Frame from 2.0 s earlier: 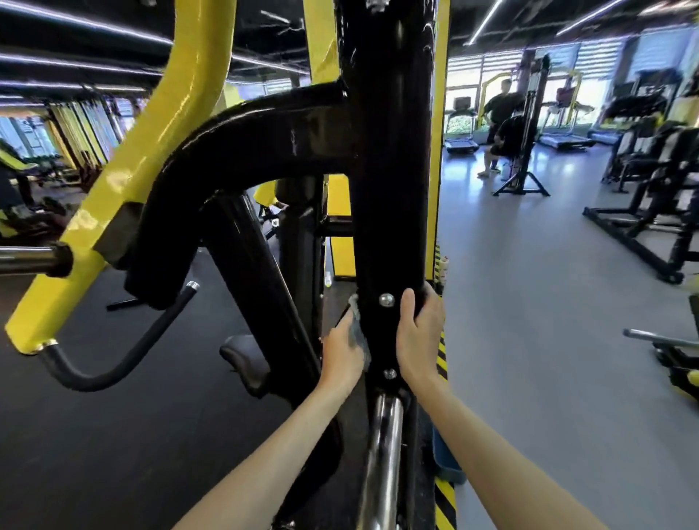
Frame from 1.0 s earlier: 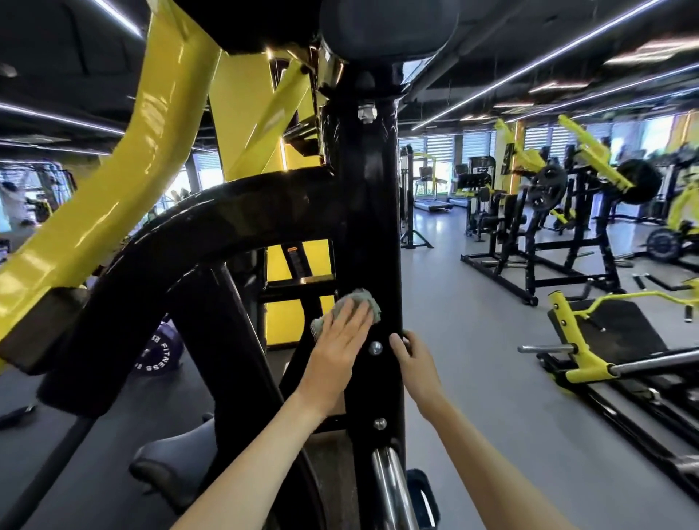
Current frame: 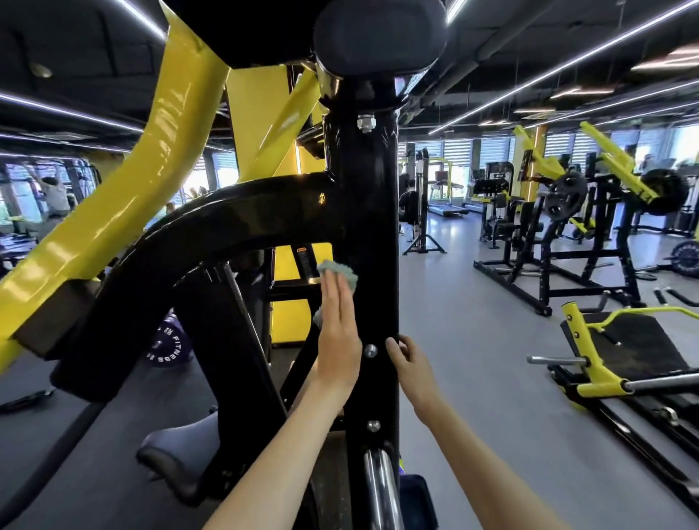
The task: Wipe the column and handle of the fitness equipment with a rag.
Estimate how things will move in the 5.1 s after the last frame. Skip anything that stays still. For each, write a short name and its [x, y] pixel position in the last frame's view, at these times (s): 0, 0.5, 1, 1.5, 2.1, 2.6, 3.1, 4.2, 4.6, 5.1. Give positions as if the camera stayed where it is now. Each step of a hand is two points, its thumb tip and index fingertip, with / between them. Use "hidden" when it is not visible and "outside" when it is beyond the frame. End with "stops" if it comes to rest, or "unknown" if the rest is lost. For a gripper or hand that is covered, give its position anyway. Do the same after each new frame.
gray-green cleaning rag: [336, 280] [338, 356] [340, 419] [382, 429] [363, 417] [351, 428] [369, 415] outside outside outside
left hand: [342, 311]/[342, 273] [352, 416]/[345, 376] [356, 454]/[343, 405] [384, 484]/[397, 439] [345, 430]/[376, 409] [333, 483]/[345, 422] [355, 446]/[374, 412] outside outside outside
right hand: [388, 341]/[384, 336] [385, 344]/[385, 339] [406, 367]/[392, 369] [402, 433]/[393, 426] [414, 445]/[404, 436] [409, 470]/[395, 442] [403, 483]/[401, 443] outside outside outside

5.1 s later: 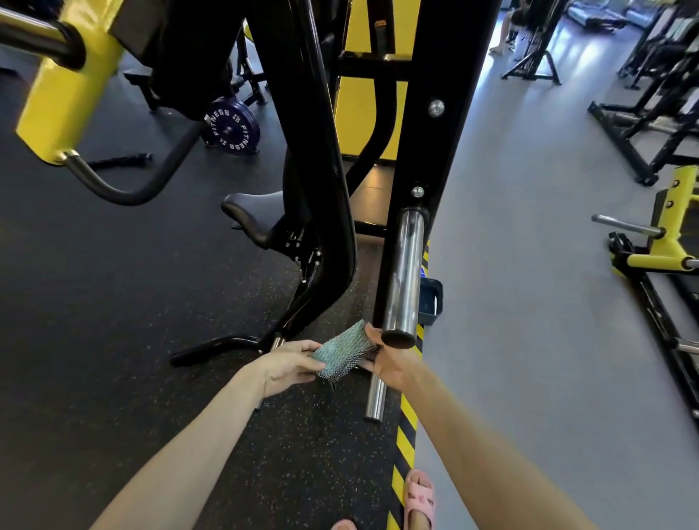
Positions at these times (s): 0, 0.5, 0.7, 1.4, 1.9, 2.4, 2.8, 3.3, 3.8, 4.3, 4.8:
gray-green cleaning rag: [343, 351] [344, 354] [336, 354] [336, 372] [325, 325] [428, 156] [411, 179] [422, 166] [361, 266] [355, 334] [333, 345]
left hand: [326, 370]/[331, 354] [320, 357]/[325, 338] [351, 362]/[343, 338] [327, 336]/[349, 353] [336, 309]/[336, 313] [421, 173]/[432, 157] [398, 184]/[416, 177] [414, 175]/[428, 165] [367, 262]/[370, 250] [359, 318]/[360, 310] [302, 345]/[313, 332]
right hand: [361, 329]/[356, 331] [353, 338]/[352, 339] [359, 318]/[342, 334] [342, 348]/[342, 347] [415, 323]/[412, 323] [436, 209]/[442, 201] [431, 206]/[436, 180] [429, 215]/[440, 194] [422, 272]/[416, 271] [377, 321]/[368, 322] [348, 329]/[343, 334]

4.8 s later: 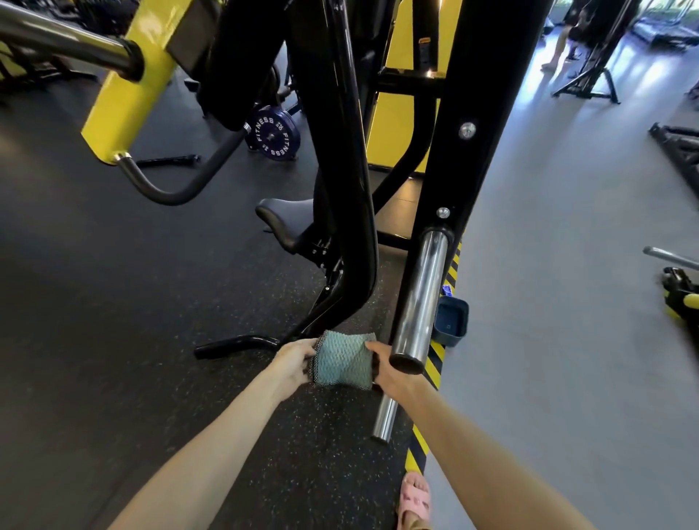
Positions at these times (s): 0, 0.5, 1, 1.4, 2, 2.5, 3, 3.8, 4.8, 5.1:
gray-green cleaning rag: [343, 360] [334, 358] [338, 368] [336, 369] [358, 339] [459, 199] [442, 200] hidden [421, 283] [420, 281]
left hand: [313, 356]/[326, 344] [312, 355]/[309, 334] [322, 379]/[327, 361] [333, 357]/[333, 355] [366, 336]/[362, 337] [458, 213]/[461, 207] [432, 207]/[439, 201] [392, 273]/[396, 282] [416, 298]/[427, 288] [417, 294]/[423, 282]
right hand: [360, 345]/[354, 350] [355, 350]/[355, 338] [349, 382]/[348, 358] [344, 366]/[342, 365] [417, 347]/[409, 348] [470, 230]/[480, 215] [468, 240]/[476, 219] [469, 292]/[470, 273] [447, 268]/[428, 272] [448, 268]/[428, 265]

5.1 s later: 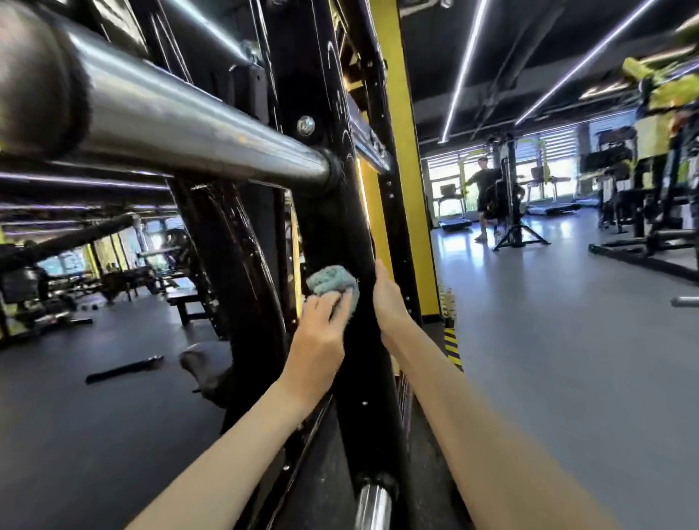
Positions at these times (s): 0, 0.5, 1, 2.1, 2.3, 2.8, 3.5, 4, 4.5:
gray-green cleaning rag: [333, 285] [320, 259] [335, 301] [362, 279] [329, 211] [337, 345] [347, 389] [358, 429] [344, 379]
left hand: [335, 312]/[342, 290] [319, 282]/[330, 265] [327, 319]/[337, 311] [347, 299]/[364, 287] [318, 239]/[330, 212] [326, 360]/[336, 348] [347, 403]/[354, 396] [351, 442]/[366, 438] [343, 397]/[352, 386]
right hand: [377, 263]/[352, 277] [370, 254]/[349, 283] [380, 258]/[366, 275] [389, 264]/[363, 285] [388, 259]/[365, 286] [392, 339]/[370, 361] [374, 348]/[384, 364] [375, 352]/[364, 363] [378, 353]/[371, 356]

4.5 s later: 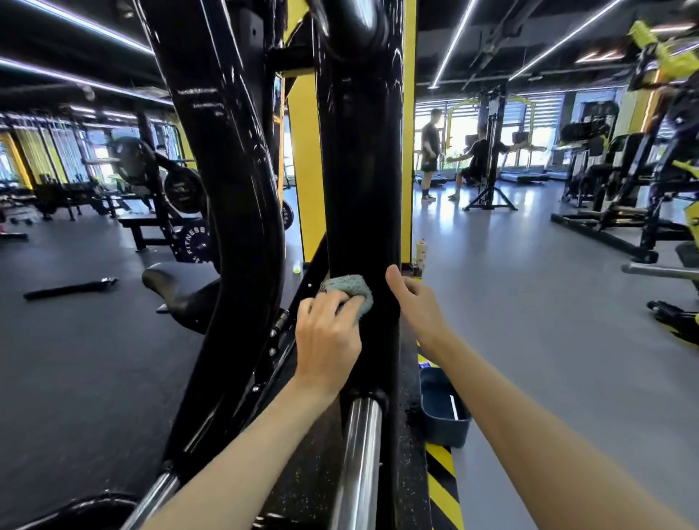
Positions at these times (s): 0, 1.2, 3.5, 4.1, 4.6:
gray-green cleaning rag: [349, 294] [325, 220] [369, 440] [369, 469] [372, 476]
left hand: [347, 311]/[357, 302] [327, 249]/[332, 217] [362, 480]/[361, 443] [375, 512]/[373, 470] outside/[379, 479]
right hand: [389, 270]/[377, 275] [393, 200]/[379, 226] [395, 407]/[383, 441] [402, 431]/[390, 451] [403, 429]/[387, 452]

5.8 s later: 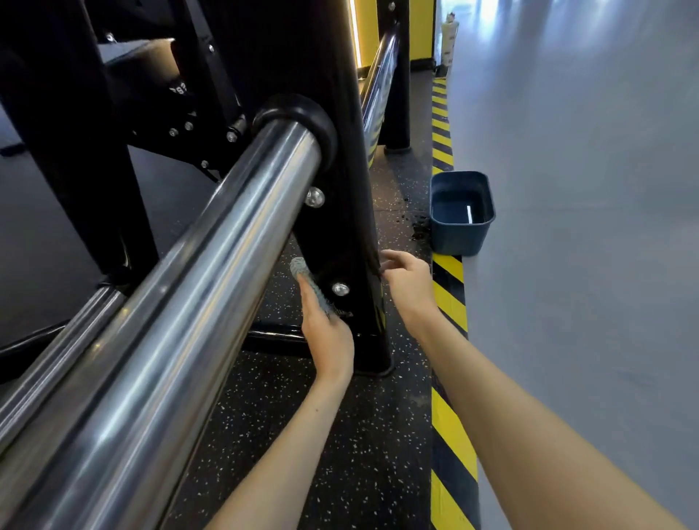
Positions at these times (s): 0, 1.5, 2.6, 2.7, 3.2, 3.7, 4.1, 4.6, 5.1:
gray-green cleaning rag: [309, 284] [325, 312] [356, 337] [364, 354] [362, 330] [368, 344] [367, 347] [363, 340] [370, 336]
left hand: [327, 309]/[296, 268] [345, 338]/[314, 303] [394, 373]/[362, 337] [386, 380]/[360, 342] [392, 371]/[362, 331] [397, 379]/[370, 341] [402, 374]/[369, 344] [403, 365]/[362, 334] [410, 365]/[378, 330]
right hand: [388, 275]/[374, 257] [384, 316]/[362, 291] [364, 329]/[369, 307] [364, 328]/[367, 306] [396, 314]/[383, 302] [391, 312]/[390, 309] [399, 283]/[377, 303] [399, 281]/[374, 303] [403, 277]/[372, 307]

